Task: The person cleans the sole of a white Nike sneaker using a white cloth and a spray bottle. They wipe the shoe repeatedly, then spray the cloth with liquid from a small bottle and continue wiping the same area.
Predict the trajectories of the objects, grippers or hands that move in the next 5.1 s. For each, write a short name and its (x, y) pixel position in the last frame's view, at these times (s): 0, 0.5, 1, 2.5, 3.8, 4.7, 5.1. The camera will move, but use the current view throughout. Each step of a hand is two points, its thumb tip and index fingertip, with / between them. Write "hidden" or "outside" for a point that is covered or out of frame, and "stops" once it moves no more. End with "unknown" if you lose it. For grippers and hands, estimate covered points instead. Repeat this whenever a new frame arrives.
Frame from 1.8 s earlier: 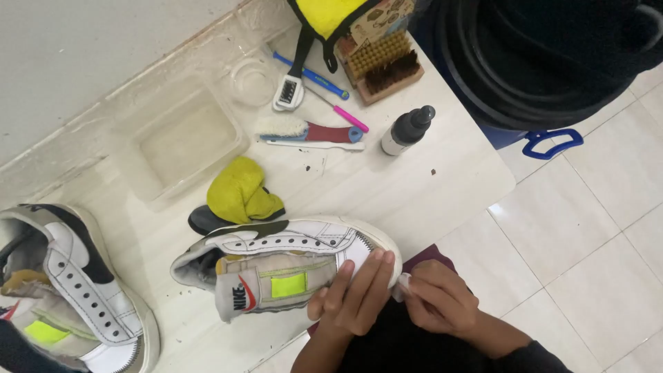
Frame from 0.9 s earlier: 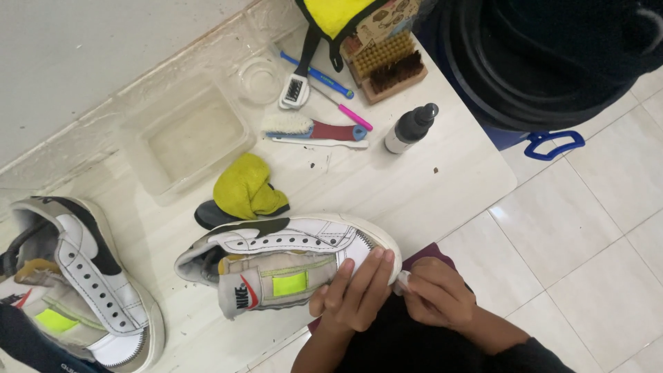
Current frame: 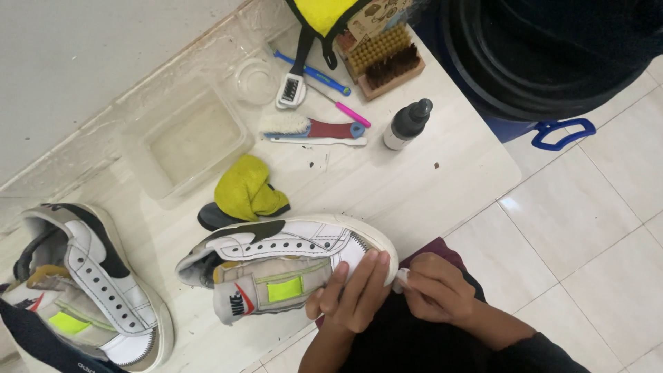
white Nike sneaker: (286, 268) (281, 269) (254, 303) (224, 344) (229, 342) stops
small white cloth: (401, 280) (398, 290) (374, 310) (355, 347) (364, 338) stops
left hand: (386, 272)/(388, 257) (381, 285)/(386, 267) (354, 313)/(336, 321) (329, 350)/(309, 358) (333, 350)/(313, 360) stops
right hand: (402, 277)/(408, 277) (402, 287)/(399, 282) (387, 315)/(380, 311) (356, 355)/(355, 354) (366, 360)/(364, 353) (371, 357)/(367, 356) (368, 350)/(366, 353)

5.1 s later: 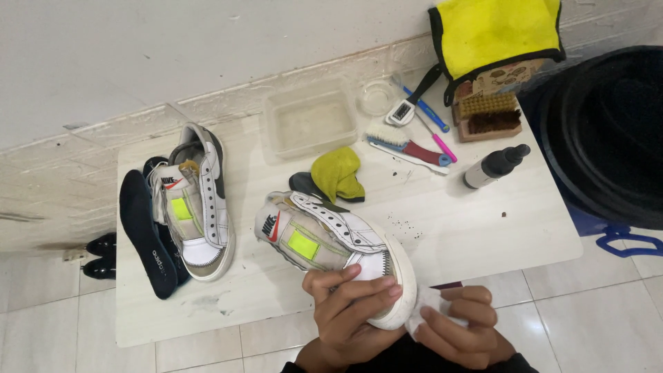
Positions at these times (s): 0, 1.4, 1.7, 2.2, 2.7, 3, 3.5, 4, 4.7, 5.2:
white Nike sneaker: (333, 254) (330, 260) (329, 261) (311, 208) (288, 145) (281, 130) (272, 120) (256, 96) (247, 110) (250, 129)
small white cloth: (427, 310) (429, 308) (427, 309) (393, 239) (358, 168) (350, 151) (351, 142) (341, 153) (315, 158) (319, 168)
left hand: (407, 295)/(394, 292) (411, 303)/(394, 298) (410, 302)/(393, 300) (378, 233)/(358, 219) (345, 158)/(330, 135) (344, 161)/(332, 115) (340, 147)/(320, 116) (251, 74)/(284, 95) (240, 65)/(271, 87) (259, 75)/(278, 128)
right hand: (422, 320)/(420, 321) (422, 330)/(424, 323) (419, 328)/(422, 323) (399, 235)/(391, 239) (366, 161)/(362, 159) (358, 145)/(352, 146) (356, 137)/(351, 134) (349, 164)/(342, 145) (321, 163)/(318, 155) (327, 174)/(326, 165)

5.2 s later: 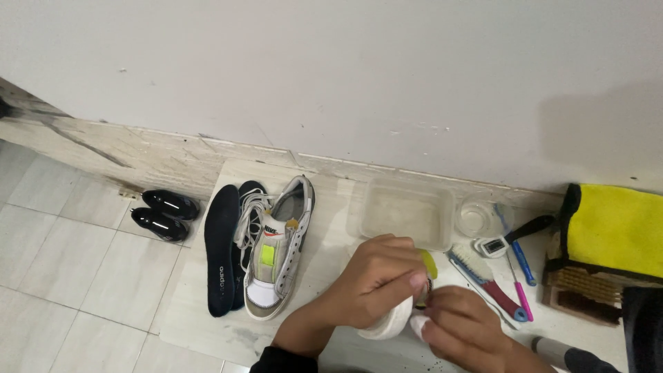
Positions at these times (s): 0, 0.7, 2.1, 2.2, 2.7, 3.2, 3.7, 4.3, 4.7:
small white cloth: (418, 325) (416, 334) (426, 320) (428, 319) (426, 321) (427, 320) (431, 318) (429, 320) (414, 336)
left hand: (423, 273)/(410, 299) (426, 273)/(405, 303) (419, 263)/(409, 292) (419, 264)/(409, 293) (417, 261)/(408, 294) stops
right hand: (425, 337)/(427, 326) (424, 324)/(422, 335) (431, 334)/(430, 323) (432, 324)/(431, 318) (430, 334)/(429, 321) (428, 337)/(429, 323) (435, 336)/(434, 321) (433, 338)/(435, 324) (414, 346)/(426, 344)

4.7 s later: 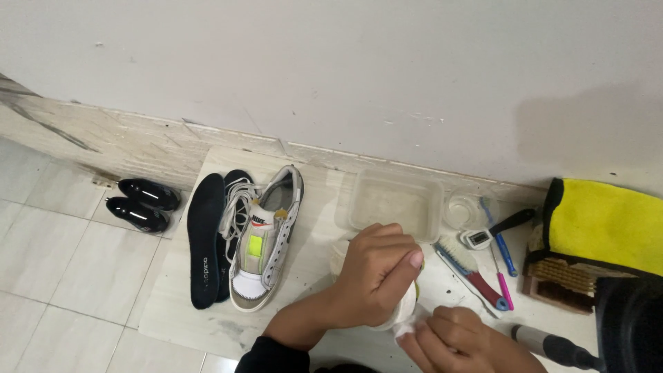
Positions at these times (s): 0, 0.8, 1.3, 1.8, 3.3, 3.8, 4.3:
small white cloth: (405, 327) (411, 322) (411, 322) (409, 324) (408, 308) (403, 313) (406, 315)
left hand: (418, 249)/(399, 281) (416, 247)/(402, 278) (414, 247)/(406, 277) (414, 245)/(404, 277) (409, 235)/(398, 268) stops
right hand: (405, 337)/(418, 335) (422, 325)/(411, 329) (421, 329)/(416, 326) (421, 333)/(415, 330) (415, 304)/(411, 307) (406, 312)/(407, 308) (401, 313)/(417, 316)

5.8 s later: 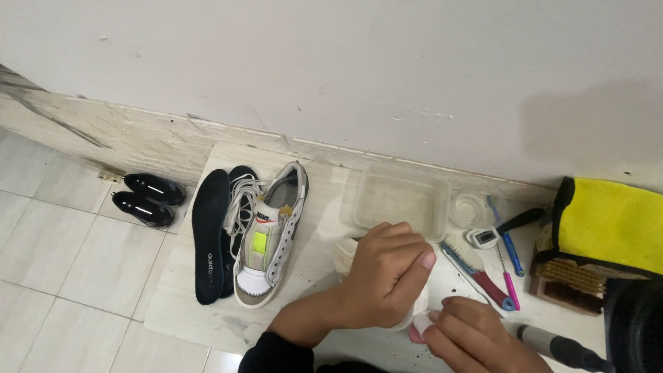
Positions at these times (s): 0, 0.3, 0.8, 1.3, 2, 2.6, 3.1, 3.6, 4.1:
white Nike sneaker: (379, 285) (381, 286) (380, 290) (384, 289) (383, 291) (384, 293) stops
left hand: (429, 252)/(411, 280) (431, 255)/(411, 283) (431, 256)/(410, 284) (429, 251)/(415, 282) (425, 252)/(416, 282) (432, 259)/(409, 287) (435, 260)/(416, 289) (438, 263)/(417, 290) (440, 265)/(415, 291)
right hand: (431, 346)/(427, 327) (428, 345)/(427, 329) (434, 343)/(429, 334) (430, 326)/(440, 337) (424, 320)/(426, 329) (423, 334)/(429, 332) (441, 325)/(437, 318) (441, 337)/(432, 326) (438, 348)/(428, 331)

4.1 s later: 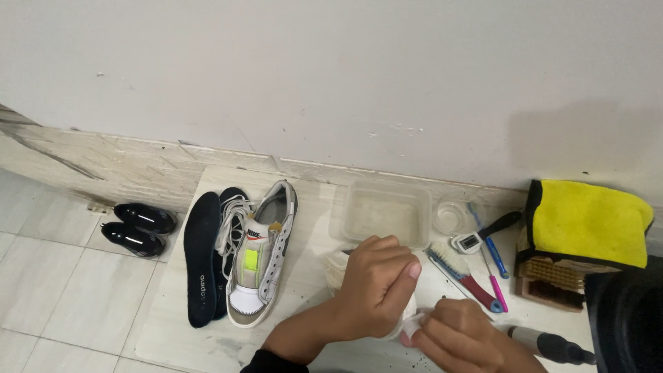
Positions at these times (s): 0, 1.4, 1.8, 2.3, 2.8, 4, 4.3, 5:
small white cloth: (412, 325) (415, 322) (416, 322) (418, 322) (419, 322) (413, 333) (418, 326) (424, 316)
right hand: (425, 348)/(413, 332) (419, 336)/(420, 325) (419, 339)/(419, 330) (419, 336)/(426, 328) (424, 340)/(426, 337) (417, 350)/(421, 339) (421, 344)/(421, 331) (427, 332)/(430, 321)

